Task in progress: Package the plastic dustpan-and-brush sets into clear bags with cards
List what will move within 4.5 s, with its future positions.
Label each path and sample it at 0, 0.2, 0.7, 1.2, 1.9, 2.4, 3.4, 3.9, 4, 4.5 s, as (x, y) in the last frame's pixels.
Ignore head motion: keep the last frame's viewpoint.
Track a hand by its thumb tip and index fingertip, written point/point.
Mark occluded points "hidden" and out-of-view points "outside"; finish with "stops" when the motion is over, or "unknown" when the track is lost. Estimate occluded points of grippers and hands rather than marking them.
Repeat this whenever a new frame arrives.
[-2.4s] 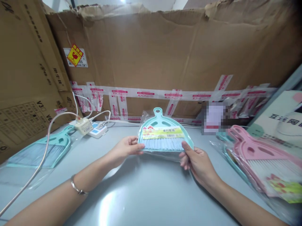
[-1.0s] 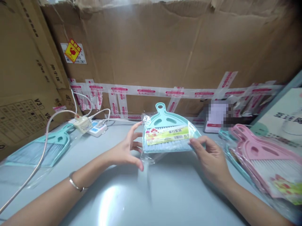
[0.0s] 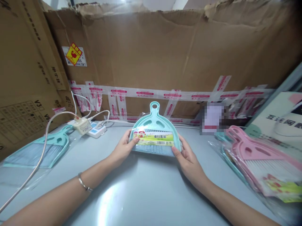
teal dustpan: (155, 133) (152, 134) (153, 133) (148, 147) (143, 138) (142, 135) (158, 149) (159, 151) (159, 152) (159, 146)
teal brush with blue bristles: (155, 132) (152, 132) (153, 132) (148, 146) (143, 137) (141, 134) (157, 147) (159, 150) (159, 151) (159, 145)
green printed card: (153, 138) (152, 142) (153, 141) (151, 164) (167, 148) (182, 140) stops
clear plastic bag: (155, 136) (152, 136) (153, 136) (151, 159) (144, 141) (143, 137) (151, 146) (18, 93) (33, 103) (38, 127)
left hand: (141, 137)/(139, 132) (141, 142)/(138, 134) (142, 142)/(137, 134) (141, 136)/(141, 137) (135, 133)/(129, 125) (133, 132)/(127, 124) (135, 142)/(135, 134) (42, 119)/(25, 112) (46, 123)/(34, 120) (121, 121)/(125, 121)
right hand: (173, 145)/(172, 131) (171, 145)/(172, 134) (172, 145)/(173, 134) (173, 147)/(171, 133) (169, 148)/(174, 150) (183, 137)/(187, 133) (174, 145)/(172, 137) (173, 145)/(171, 139) (173, 146)/(171, 139) (174, 144)/(172, 136)

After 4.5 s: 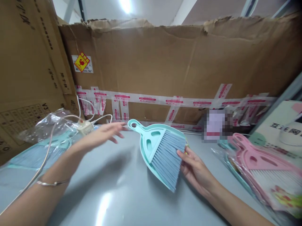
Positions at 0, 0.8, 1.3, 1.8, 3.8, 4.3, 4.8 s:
teal dustpan: (161, 152) (150, 168) (109, 152) (118, 157) (122, 142) stops
teal brush with blue bristles: (161, 151) (156, 166) (165, 162) (155, 155) (158, 143) (160, 144) (162, 143)
left hand: (124, 125)/(128, 126) (148, 157)/(151, 142) (115, 122)/(119, 121) (123, 137)/(119, 138) (131, 161)/(126, 155) (175, 182)/(174, 166) (172, 179)/(174, 166)
right hand: (176, 150)/(174, 142) (148, 155)/(152, 155) (159, 148)/(164, 150) (149, 145)/(155, 144) unknown

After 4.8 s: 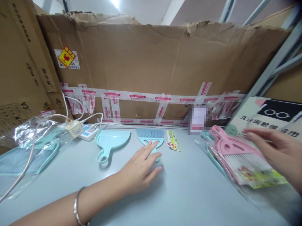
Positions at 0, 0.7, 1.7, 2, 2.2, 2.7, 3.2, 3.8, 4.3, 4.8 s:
pink dustpan: (237, 154) (234, 144) (130, 129) (129, 128) (138, 134) (141, 150) (150, 142) (149, 142) (135, 141) (126, 139)
pink brush with white bristles: (236, 154) (233, 143) (130, 128) (129, 127) (138, 132) (141, 149) (150, 141) (148, 140) (137, 140) (134, 137)
green printed card: (262, 177) (250, 163) (155, 135) (175, 151) stops
clear plastic bag: (246, 167) (243, 158) (135, 131) (135, 131) (142, 136) (138, 151) (76, 109) (35, 121) stops
left hand: (159, 169)/(162, 158) (146, 164)/(154, 158) (128, 132)/(125, 128) (127, 132)/(123, 127) (135, 139)/(130, 129) (120, 125)/(124, 129) (52, 109)/(51, 108) (85, 107)/(88, 106) (123, 135)/(126, 124) (123, 140)/(123, 125)
right hand: (243, 137)/(241, 136) (249, 135)/(247, 135) (154, 137)/(155, 139) (176, 135)/(184, 133) (158, 135)/(158, 136) (157, 147)/(154, 139) (162, 141)/(161, 134) (161, 141)/(160, 135) (163, 131)/(166, 124) (134, 135)/(133, 134)

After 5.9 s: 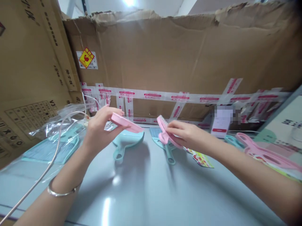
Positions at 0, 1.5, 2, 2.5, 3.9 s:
pink dustpan: (127, 124) (132, 137) (131, 133) stops
pink brush with white bristles: (168, 133) (165, 140) stops
pink dustpan: (269, 159) (269, 159) (269, 159) hidden (160, 139)
pink brush with white bristles: (267, 158) (267, 158) (267, 158) hidden (158, 137)
green printed card: (276, 168) (276, 168) (276, 168) hidden (173, 143)
clear plastic bag: (274, 166) (274, 166) (274, 166) hidden (164, 144)
left hand: (126, 124)/(123, 118) (123, 156)/(123, 146) (132, 137)/(122, 131) (133, 129)/(130, 124) (148, 135)/(147, 133)

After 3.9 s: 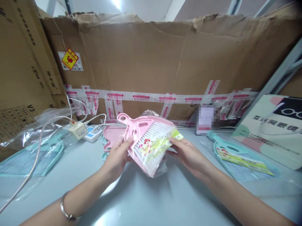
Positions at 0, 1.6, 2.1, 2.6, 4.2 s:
pink dustpan: (147, 141) (164, 139) (159, 144) (148, 158) (119, 135)
pink brush with white bristles: (145, 139) (164, 138) (159, 143) (149, 156) (152, 139)
green printed card: (158, 144) (183, 147) stops
clear plastic bag: (151, 146) (92, 112) (26, 123) stops
left hand: (135, 138)/(135, 135) (69, 111)/(66, 112) (61, 97)/(59, 93) (133, 155)/(137, 136) (107, 143)/(112, 143)
right hand: (169, 137)/(167, 138) (180, 133)/(185, 134) (176, 137)/(179, 137) (179, 139)/(177, 133) (161, 139)/(153, 142)

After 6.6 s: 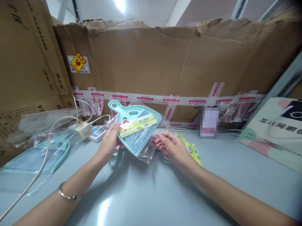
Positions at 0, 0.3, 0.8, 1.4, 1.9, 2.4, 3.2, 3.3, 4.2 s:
teal dustpan: (143, 135) (148, 136) (146, 140) (146, 142) (147, 142) (147, 141) (131, 129) (138, 134) (140, 157)
teal brush with blue bristles: (142, 133) (147, 134) (145, 137) (144, 139) (145, 139) (145, 137) (132, 129) (138, 134) (166, 152)
green printed card: (143, 136) (149, 141) (149, 147) (155, 154) (155, 154) (156, 154) (187, 143) (187, 146) (187, 146)
clear plastic bag: (146, 142) (149, 139) (145, 142) (72, 111) (57, 116) (45, 120) stops
right hand: (160, 134)/(159, 137) (162, 140)/(160, 138) (160, 145)/(158, 146) (160, 145)/(160, 146) (161, 143)/(161, 143) (162, 143)/(161, 143) (184, 136)/(190, 133) (181, 132)/(185, 130) (166, 148)/(168, 147)

